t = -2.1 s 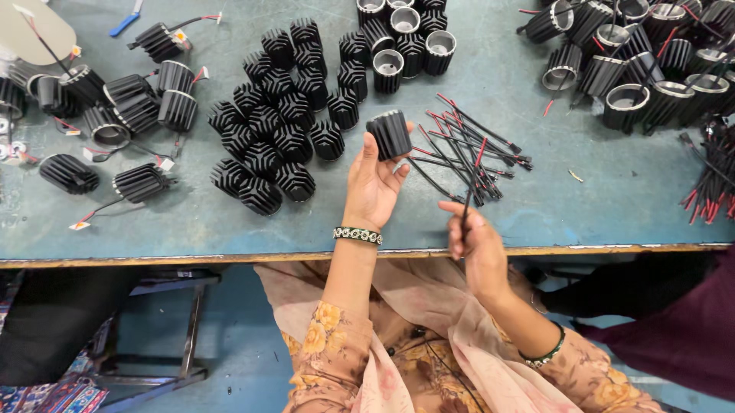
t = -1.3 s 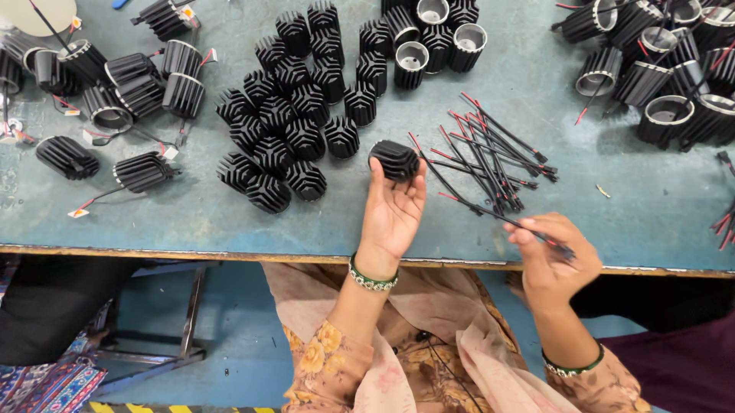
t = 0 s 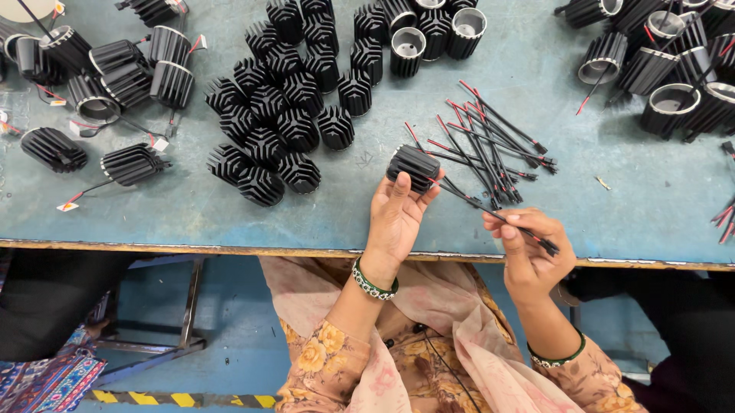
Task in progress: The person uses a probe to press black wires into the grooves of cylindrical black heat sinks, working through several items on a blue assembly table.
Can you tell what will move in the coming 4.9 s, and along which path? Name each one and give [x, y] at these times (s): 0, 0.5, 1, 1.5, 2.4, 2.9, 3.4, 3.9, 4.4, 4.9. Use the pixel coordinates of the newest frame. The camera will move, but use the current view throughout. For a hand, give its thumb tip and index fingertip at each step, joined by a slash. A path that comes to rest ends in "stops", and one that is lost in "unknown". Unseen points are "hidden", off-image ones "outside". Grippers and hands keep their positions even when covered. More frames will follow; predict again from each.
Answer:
black finned heat sink: [413, 169] [420, 173] [422, 174] [425, 183] [438, 186] [463, 208] [499, 226] [546, 225] [564, 224] [597, 167]
black wire with red tip: [491, 213] [473, 206] [466, 201] [453, 210] [427, 173] [481, 198] [539, 209] [604, 205] [622, 205] [655, 139]
left hand: [402, 176]/[415, 163] [412, 182]/[420, 164] [424, 186]/[410, 159] [433, 199]/[419, 166] [450, 205]/[427, 168] [474, 237]/[462, 185] [508, 276]/[484, 187] outside/[544, 319] outside/[556, 337] [402, 264]/[526, 225]
right hand: [506, 226]/[514, 217] [483, 217]/[492, 213] [481, 213]/[488, 208] [471, 225]/[473, 216] [462, 217]/[473, 206] [479, 208]/[478, 190] [553, 203]/[549, 203] [609, 205]/[600, 208] [628, 205]/[619, 210] [664, 135]/[655, 141]

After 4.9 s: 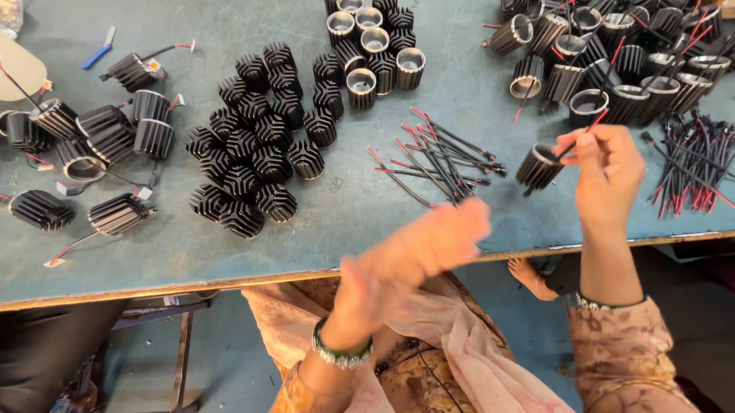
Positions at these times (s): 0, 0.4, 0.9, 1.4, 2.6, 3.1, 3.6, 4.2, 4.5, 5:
black finned heat sink: [539, 168] [540, 117] [512, 39] hidden [510, 51] stops
black wire with red tip: [578, 138] [563, 75] [544, 4] hidden hidden hidden hidden hidden hidden hidden
black finned heat sink: [409, 69] [409, 69] [409, 69] [409, 69] [394, 176] [383, 181] [380, 180] [372, 184] [349, 177] [346, 176]
black wire with red tip: hidden hidden hidden hidden hidden hidden hidden [446, 176] [450, 173] [417, 208]
left hand: [349, 264]/[457, 220] [403, 195]/[400, 178] [410, 200]/[410, 189] [415, 206]/[415, 192] [392, 195]/[378, 167] [388, 194]/[374, 171] [383, 193]/[370, 171] [370, 192]/[364, 171] [335, 182]/[358, 170] [327, 180]/[359, 166]
right hand: [584, 133]/[579, 139] [567, 66]/[566, 68] [544, 3]/[544, 7] [449, 63]/[465, 25] [403, 185]/[404, 125] [454, 189]/[467, 166] [457, 188]/[465, 178] [489, 171]/[489, 171] [499, 172]/[499, 168] [454, 224]/[466, 223]

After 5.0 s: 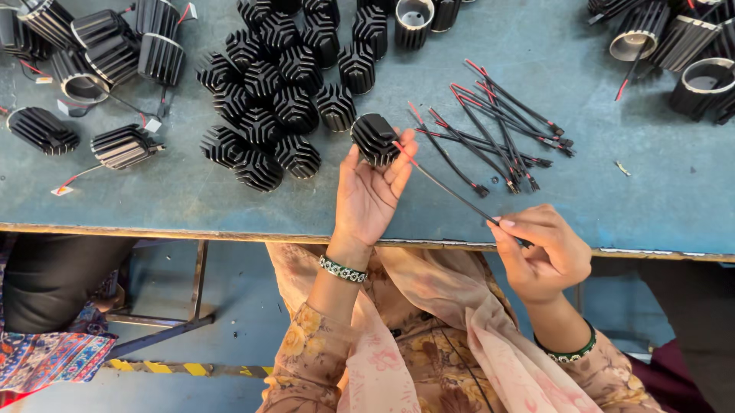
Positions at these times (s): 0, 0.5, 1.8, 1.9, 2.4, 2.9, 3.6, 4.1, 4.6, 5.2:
black finned heat sink: [376, 139] [379, 140] [371, 147] [368, 150] [362, 149] [370, 154] [391, 137] [399, 141] stops
black wire with red tip: [456, 195] [447, 194] [445, 207] [452, 204] [430, 221] [455, 202] [487, 193] [478, 189] [475, 194] [464, 194]
left hand: [354, 145]/[393, 132] [358, 145]/[398, 136] [351, 152]/[387, 142] [345, 153]/[385, 146] [333, 149]/[378, 152] [355, 148]/[386, 144] [367, 136]/[410, 130] [378, 142]/[411, 137] [384, 144]/[409, 138] [384, 145]/[410, 140]
right hand: [497, 220]/[513, 223] [476, 225]/[484, 212] [473, 238]/[472, 225] [474, 238]/[477, 222] [458, 240]/[464, 233] [485, 219]/[496, 217] [518, 215]/[528, 212] [503, 204]/[511, 200] [496, 208]/[509, 211] [492, 211]/[505, 216]

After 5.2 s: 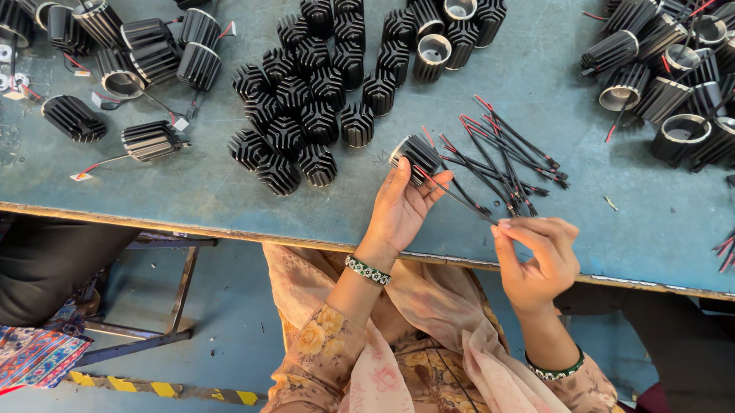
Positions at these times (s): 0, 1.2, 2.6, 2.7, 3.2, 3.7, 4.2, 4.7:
black finned heat sink: [416, 159] [422, 160] [484, 191] [506, 198] [591, 177] [617, 111] [645, 131] [645, 131]
black wire with red tip: [471, 208] [474, 201] [564, 163] [584, 169] [698, 145] hidden hidden hidden
black finned heat sink: hidden hidden hidden hidden hidden hidden outside [528, 49]
left hand: [399, 159]/[422, 157] [406, 159]/[427, 154] [525, 222]/[511, 173] [551, 226]/[539, 177] [571, 229]/[551, 150] [450, 184]/[446, 162] [453, 185]/[447, 168] [457, 182]/[452, 165]
right hand: [495, 225]/[508, 229] [486, 215]/[499, 215] [547, 177]/[551, 180] [579, 180]/[579, 180] [683, 151]/[681, 155] [643, 92]/[668, 82] outside outside

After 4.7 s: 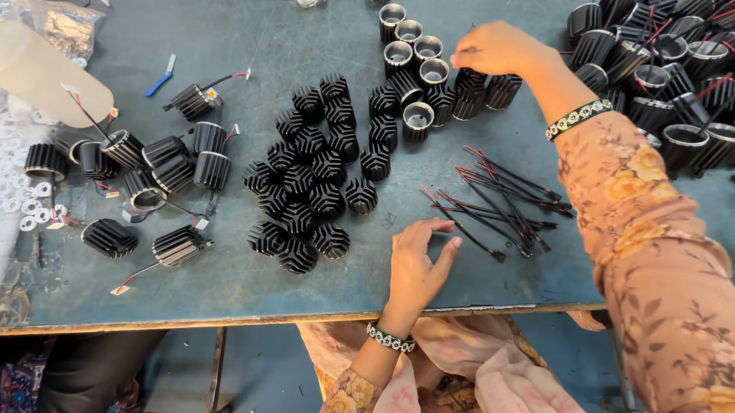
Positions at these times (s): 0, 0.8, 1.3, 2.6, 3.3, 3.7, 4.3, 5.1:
black finned heat sink: hidden hidden hidden [501, 160] [452, 241] [439, 256] [433, 255] [432, 288]
black finned heat sink: [502, 89] [526, 97] stops
black finned heat sink: [392, 23] [394, 24] [432, 60] [425, 57] stops
left hand: [458, 241]/[449, 224] [458, 241]/[450, 227] [455, 242]/[447, 228] [453, 245]/[444, 230] [449, 257]/[423, 214] [444, 270]/[408, 224] [437, 271]/[401, 221] [434, 295]/[430, 240]
right hand: [456, 56]/[458, 55] [384, 60]/[381, 46] [434, 85]/[429, 81] [529, 145]/[487, 158] [455, 269]/[472, 222] [702, 365]/[674, 382] [593, 282]/[587, 306] [386, 201]/[381, 173]

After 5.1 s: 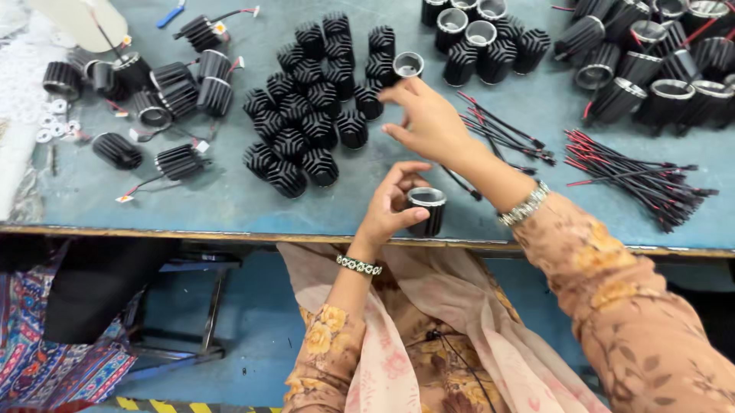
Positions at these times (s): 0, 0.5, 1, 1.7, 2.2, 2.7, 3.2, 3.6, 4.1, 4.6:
black finned heat sink: [425, 211] [434, 201] [442, 200] [376, 164] [386, 167] [380, 171] [387, 190] [393, 200] [388, 205] [394, 208]
black wire with red tip: hidden hidden hidden [514, 124] [514, 124] [488, 189] [491, 185] [489, 193] [483, 217] [466, 221]
black finned heat sink: [369, 99] [468, 100] outside hidden hidden hidden hidden hidden hidden hidden
left hand: [426, 215]/[426, 168] [441, 207]/[436, 168] [447, 208]/[436, 162] [357, 164]/[374, 149] [366, 173]/[375, 150] [357, 174]/[370, 144] [365, 191]/[385, 160] [386, 214]/[399, 181] [364, 219]/[388, 183] [373, 223]/[393, 187]
right hand: [388, 130]/[384, 100] [460, 119]/[491, 79] outside [533, 148]/[537, 140] [532, 146]/[539, 148] [512, 196]/[522, 191] [517, 193]/[525, 192] [531, 192]/[541, 191] [527, 216]/[542, 219] [502, 226]/[509, 226]

